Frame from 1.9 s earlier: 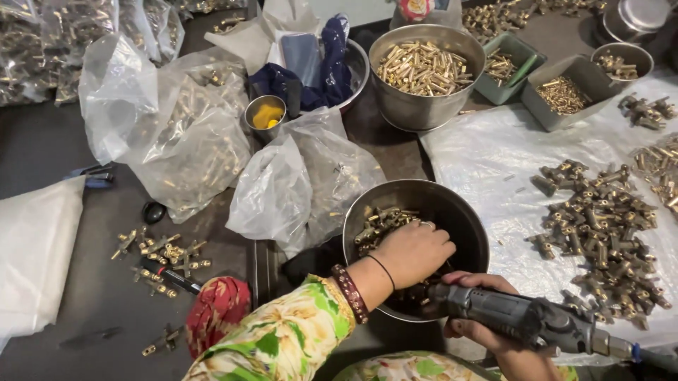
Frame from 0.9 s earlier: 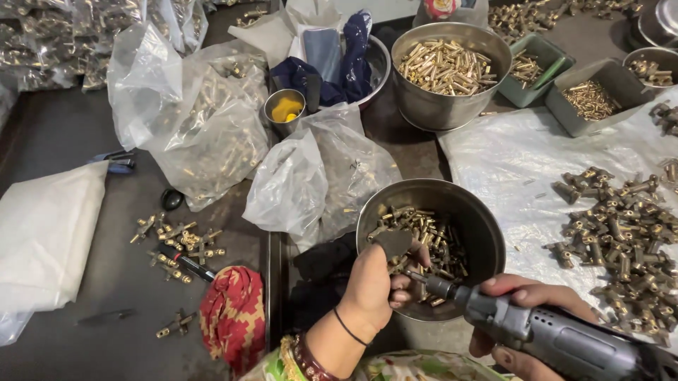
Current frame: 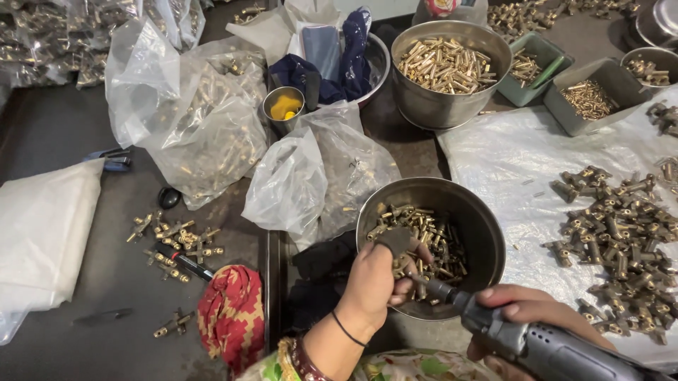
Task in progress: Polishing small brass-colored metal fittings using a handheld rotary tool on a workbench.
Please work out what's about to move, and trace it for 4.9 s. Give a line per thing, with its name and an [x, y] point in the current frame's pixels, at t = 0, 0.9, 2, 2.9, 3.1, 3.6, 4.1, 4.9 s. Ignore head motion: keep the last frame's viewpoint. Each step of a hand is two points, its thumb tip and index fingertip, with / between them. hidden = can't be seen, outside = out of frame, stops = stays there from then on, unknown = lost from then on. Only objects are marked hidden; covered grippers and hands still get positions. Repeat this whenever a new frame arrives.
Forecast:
grey handheld rotary tool: [542, 349] [574, 331] [548, 328] [552, 333] [541, 341] [530, 347] [539, 324] [527, 308]
left hand: [403, 234]/[424, 260] [437, 249]/[410, 249] [398, 275]/[395, 268] [391, 232]/[404, 256] [389, 231]/[412, 255] [393, 240]/[407, 238] [391, 238]/[405, 229] [381, 231]/[390, 219]
right hand: [502, 350]/[496, 310] [514, 332]/[545, 296] [492, 333]/[509, 294] [499, 338]/[525, 292] [489, 344]/[514, 298] [492, 358]/[502, 312] [481, 338]/[499, 287] [483, 318]/[497, 273]

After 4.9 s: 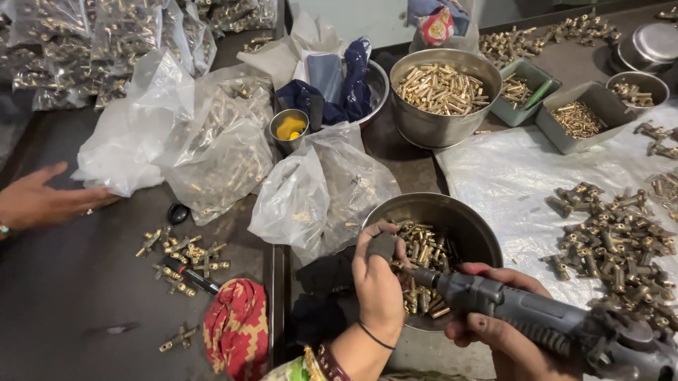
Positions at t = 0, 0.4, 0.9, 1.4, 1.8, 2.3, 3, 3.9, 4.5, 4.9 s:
grey handheld rotary tool: [524, 312] [514, 329] [536, 331] [521, 341] [550, 330] [552, 329] [558, 331] [518, 334] [523, 319] [524, 304]
left hand: [384, 241]/[392, 229] [379, 238]/[387, 228] [383, 244]/[383, 228] [386, 243]/[394, 236] [412, 271]/[412, 266] [278, 144]/[280, 157] [384, 260]/[381, 257] [374, 245]/[399, 272] [368, 249]/[396, 268] [368, 247]/[399, 261]
right hand: [483, 323]/[495, 279] [462, 329]/[482, 286] [490, 335]/[512, 291] [469, 350]/[493, 305] [503, 337]/[532, 300] [514, 329]/[540, 297] [515, 337]/[538, 300] [473, 351]/[493, 300] [490, 342]/[495, 286] [497, 321]/[489, 273]

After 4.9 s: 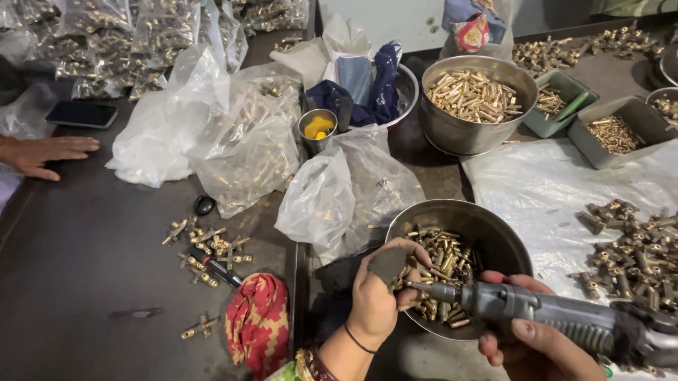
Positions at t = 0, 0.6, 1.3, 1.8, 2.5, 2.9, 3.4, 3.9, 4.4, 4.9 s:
grey handheld rotary tool: [551, 315] [547, 323] [571, 352] [577, 360] outside outside outside outside [531, 377] [518, 335]
handful of brass fittings: [399, 280] [405, 284] [410, 284] [408, 286] [414, 291] [415, 290] [413, 289] [417, 293] [413, 290] hidden
left hand: [396, 247]/[425, 263] [406, 247]/[433, 257] [409, 245]/[446, 268] [407, 248]/[443, 267] [426, 260]/[457, 289] [427, 258]/[457, 289] [423, 257]/[455, 286] [429, 260]/[460, 294] [418, 259]/[445, 290] [420, 259]/[442, 259]
right hand: [522, 331]/[515, 282] [517, 329]/[504, 284] [521, 366]/[539, 311] [526, 373]/[545, 314] outside outside outside outside outside/[516, 370] [469, 330]/[483, 294]

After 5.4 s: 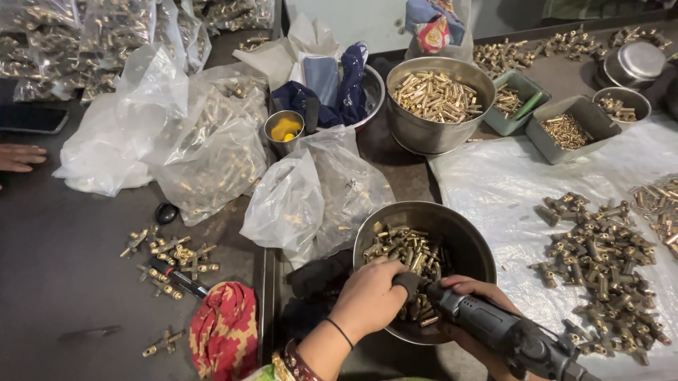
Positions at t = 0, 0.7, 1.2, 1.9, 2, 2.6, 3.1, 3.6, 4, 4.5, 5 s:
grey handheld rotary tool: [496, 325] [497, 325] [498, 325] [505, 320] [506, 318] [504, 310] [506, 317] [508, 306] [506, 302] [545, 328] [543, 346]
left hand: [402, 282]/[403, 274] [406, 276]/[406, 249] [396, 264]/[403, 251] [411, 298]/[400, 287] [400, 282]/[389, 284] [333, 204]/[340, 174] [386, 259]/[383, 252] [387, 259]/[384, 260] [382, 263]/[388, 242] [376, 238]/[388, 261] [381, 246]/[399, 243]
right hand: [445, 327]/[456, 290] [451, 329]/[461, 289] [456, 332]/[461, 289] [456, 325]/[464, 285] [457, 326]/[466, 286] [461, 318]/[469, 280] [457, 320]/[468, 281] [464, 308]/[474, 271] [464, 310]/[476, 272] [492, 342]/[514, 292] [491, 366]/[512, 311]

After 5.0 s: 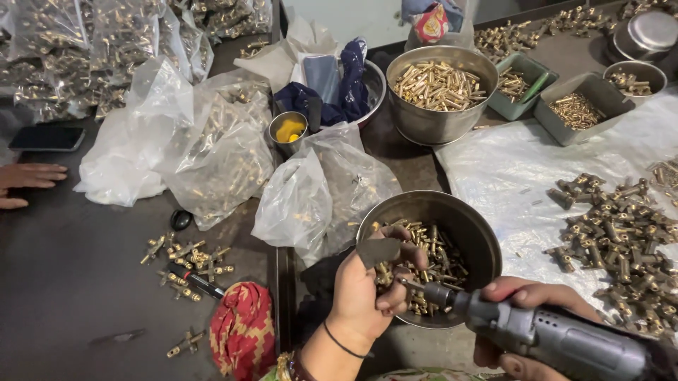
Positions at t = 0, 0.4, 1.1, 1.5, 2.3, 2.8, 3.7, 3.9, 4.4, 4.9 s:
grey handheld rotary tool: [551, 332] [557, 315] [550, 298] [569, 299] [562, 301] [580, 310] [540, 344] [538, 343] [530, 348] [522, 345]
handful of brass fittings: [387, 275] [388, 284] [392, 298] [386, 266] hidden hidden hidden hidden hidden hidden
left hand: [384, 240]/[401, 236] [389, 244]/[417, 240] [404, 265]/[422, 244] [378, 225]/[411, 222] [269, 158]/[279, 180] [429, 236]/[431, 240] [392, 231]/[418, 241] [388, 236]/[408, 229] [392, 243]/[406, 236] [387, 247]/[397, 235]
right hand: [499, 354]/[518, 298] [526, 346]/[521, 281] [528, 308]/[502, 270] [545, 306]/[528, 263] [533, 312]/[535, 268] [541, 314]/[565, 273] [488, 356]/[511, 308] [487, 353]/[510, 305] [479, 355]/[502, 308] [475, 352]/[489, 308]

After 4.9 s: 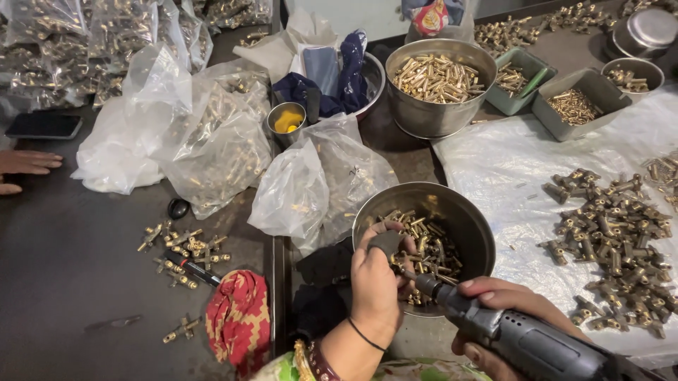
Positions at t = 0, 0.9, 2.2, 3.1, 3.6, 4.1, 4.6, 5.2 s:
grey handheld rotary tool: [517, 336] [548, 320] [548, 322] [545, 327] [530, 332] [524, 330] [519, 328] [536, 296]
handful of brass fittings: hidden hidden hidden [415, 259] [389, 260] [389, 266] [392, 263] [395, 261]
left hand: [385, 238]/[396, 227] [359, 191]/[360, 170] [374, 254]/[374, 251] [398, 267]/[408, 255] [384, 225]/[395, 253] [392, 231]/[404, 234] [384, 232]/[400, 237] [380, 231]/[391, 230]
right hand: [470, 342]/[486, 299] [490, 325]/[515, 284] [499, 326]/[520, 285] [494, 328]/[514, 287] [478, 338]/[502, 294] [474, 339]/[494, 292] [471, 341]/[489, 291] [492, 305]/[484, 263]

